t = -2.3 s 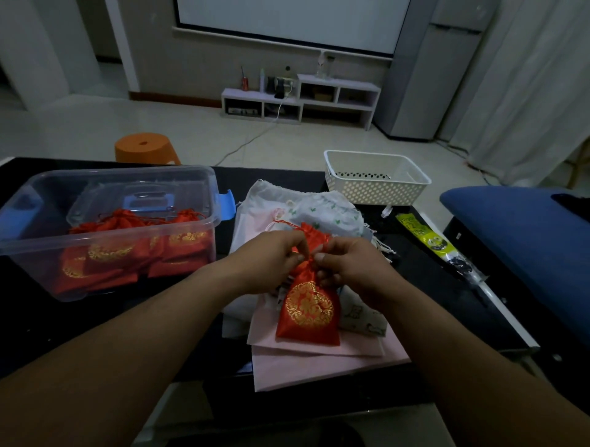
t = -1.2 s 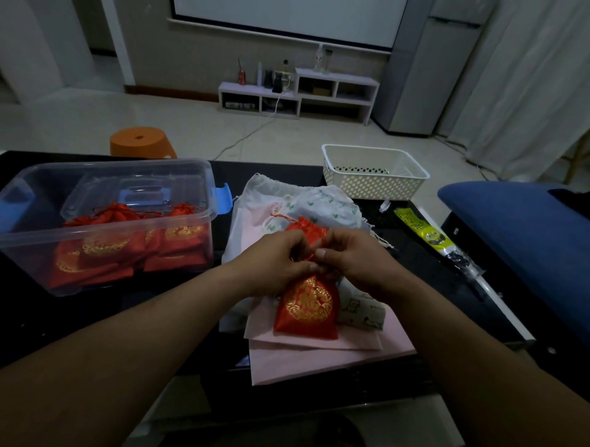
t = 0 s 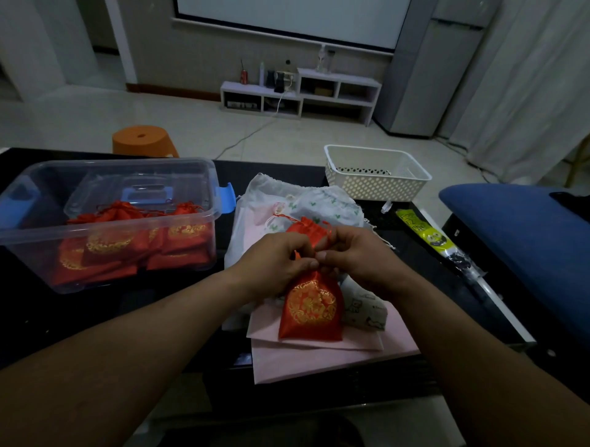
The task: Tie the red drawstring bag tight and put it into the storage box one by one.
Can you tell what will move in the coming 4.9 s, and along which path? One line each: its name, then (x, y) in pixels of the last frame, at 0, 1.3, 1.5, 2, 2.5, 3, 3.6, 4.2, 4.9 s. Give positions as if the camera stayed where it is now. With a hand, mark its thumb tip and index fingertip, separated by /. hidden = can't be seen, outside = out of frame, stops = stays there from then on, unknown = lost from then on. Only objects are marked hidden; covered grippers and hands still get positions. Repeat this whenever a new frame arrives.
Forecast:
red drawstring bag with gold emblem: (312, 305) (314, 304) (315, 306) (315, 305) (314, 302) (314, 297) (315, 294) (277, 211) (181, 207)
left hand: (315, 263)/(311, 263) (315, 258)/(312, 261) (314, 261)/(309, 263) (312, 260)/(309, 262) (302, 262)/(293, 265) (307, 248)/(293, 261) (317, 259)/(307, 259) (235, 181)/(235, 196) (106, 123)/(108, 123)
right hand: (320, 258)/(319, 253) (317, 257)/(321, 256) (319, 257)/(322, 256) (315, 259)/(321, 256) (327, 257)/(330, 265) (326, 251)/(326, 256) (314, 250)/(312, 255) (258, 210)/(250, 218) (223, 176)/(234, 194)

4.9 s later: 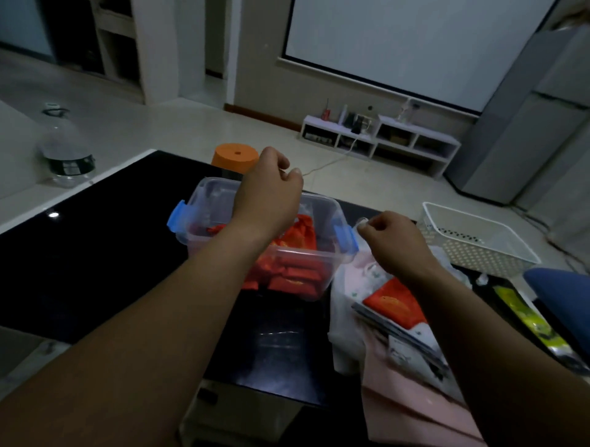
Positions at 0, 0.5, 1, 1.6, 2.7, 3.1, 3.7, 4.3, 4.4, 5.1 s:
red drawstring bag with gold emblem: (395, 302) (431, 304) (436, 293) (424, 337) (432, 355) (432, 348) (435, 352) (423, 347) (428, 336) (439, 349)
left hand: (294, 166)/(291, 164) (420, 309)/(411, 300) (427, 280)/(422, 285) (424, 291)/(407, 269) (399, 307)/(400, 314) (400, 287)/(383, 308) (393, 294)/(389, 313) (372, 298)/(362, 321) (373, 307)/(359, 326) (463, 290)/(446, 300)
right hand: (362, 223)/(366, 242) (471, 313)/(463, 309) (454, 287)/(435, 313) (436, 317)/(425, 300) (473, 302)/(457, 307) (475, 308)/(460, 316) (481, 314)/(469, 323) (495, 343)/(490, 354) (499, 351)/(494, 362) (473, 285)/(457, 287)

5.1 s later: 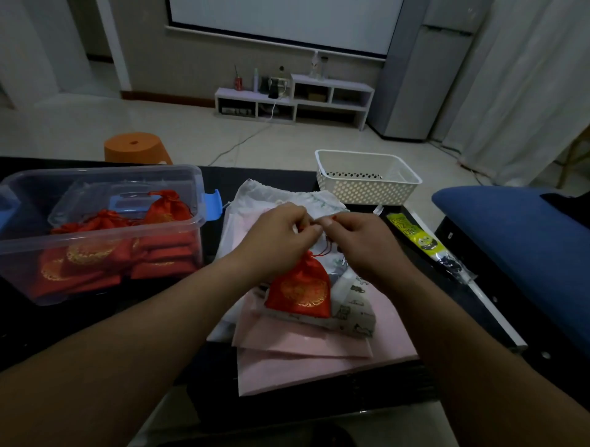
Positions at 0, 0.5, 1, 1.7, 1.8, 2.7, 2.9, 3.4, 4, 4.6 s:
red drawstring bag with gold emblem: (301, 288) (299, 290) (279, 287) (267, 299) (274, 304) (285, 313) (284, 312) (287, 321) (283, 322) (299, 318)
left hand: (318, 225)/(305, 239) (312, 220)/(313, 227) (287, 212)/(293, 221) (294, 222)/(284, 230) (293, 264)/(289, 256) (290, 254)/(268, 280) (294, 273)/(279, 272) (293, 264)/(282, 277) (290, 276)/(283, 274) (288, 274)/(278, 278)
right hand: (325, 218)/(315, 223) (330, 240)/(313, 221) (304, 255)/(299, 256) (294, 258)/(290, 262) (298, 257)/(291, 259) (300, 263)/(299, 265) (300, 267)/(298, 270) (291, 266)/(293, 267) (296, 271)/(297, 266) (293, 269)/(290, 266)

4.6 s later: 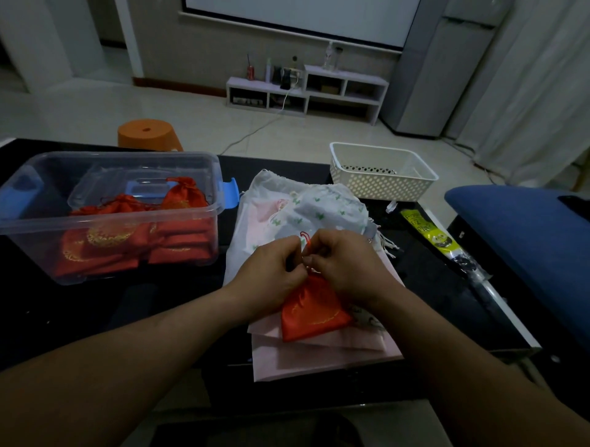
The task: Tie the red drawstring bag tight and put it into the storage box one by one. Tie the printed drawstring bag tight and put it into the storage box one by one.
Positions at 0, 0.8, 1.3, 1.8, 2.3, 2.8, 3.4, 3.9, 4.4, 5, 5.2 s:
red drawstring bag with gold emblem: (313, 309) (307, 305) (325, 294) (324, 294) (303, 283) (283, 244) (95, 164) (90, 231) stops
left hand: (303, 265)/(294, 268) (306, 267)/(296, 268) (302, 264)/(289, 268) (297, 269)/(288, 271) (301, 240)/(304, 255) (258, 196)/(267, 215) (2, 98)/(9, 97) (60, 131)/(70, 130) (240, 154)/(246, 154) (313, 292)/(321, 260) (318, 264)/(321, 260)
right hand: (308, 261)/(306, 257) (309, 260)/(311, 261) (321, 250)/(330, 256) (323, 247)/(325, 256) (318, 232)/(321, 235) (279, 215)/(272, 224) (129, 159)/(127, 158) (117, 162)/(113, 170) (321, 181)/(315, 171) (337, 238)/(343, 251) (344, 224)/(347, 245)

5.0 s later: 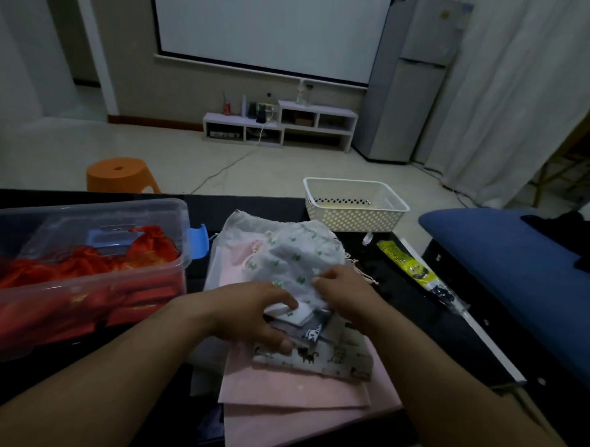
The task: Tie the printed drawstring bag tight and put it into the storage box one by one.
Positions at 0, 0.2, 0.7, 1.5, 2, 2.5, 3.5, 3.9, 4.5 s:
white cactus-print drawstring bag: (293, 265) (295, 267) (303, 269) (289, 275) (281, 280) (280, 339) (278, 371) (285, 369) (292, 391)
left hand: (291, 345)/(299, 306) (294, 313)/(299, 307) (290, 304)/(293, 310) (256, 289)/(242, 267) (247, 279)/(251, 275) (235, 341)/(250, 331) (256, 266)/(275, 274) (231, 259)/(234, 273) (317, 264)/(306, 274)
right hand: (314, 281)/(321, 293) (320, 266)/(325, 287) (334, 272)/(331, 290) (316, 294)/(319, 295) (322, 271)/(322, 274) (293, 291)/(300, 302) (311, 272)/(301, 276) (353, 271)/(354, 275) (305, 244)/(295, 254)

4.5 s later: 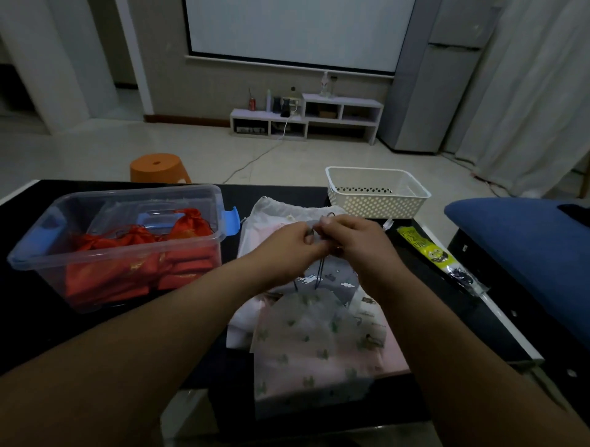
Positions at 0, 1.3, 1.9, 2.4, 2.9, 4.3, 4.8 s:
left hand: (335, 238)/(324, 248) (302, 216)/(318, 230) (311, 256)/(304, 268) (308, 273)/(302, 273) (312, 275)/(307, 282) (311, 272)/(323, 271) (319, 264)/(317, 271)
right hand: (324, 221)/(315, 230) (293, 280)/(295, 292) (313, 267)/(311, 272) (311, 266)/(315, 272) (312, 265)/(313, 267) (315, 256)/(313, 255) (320, 258)/(319, 261)

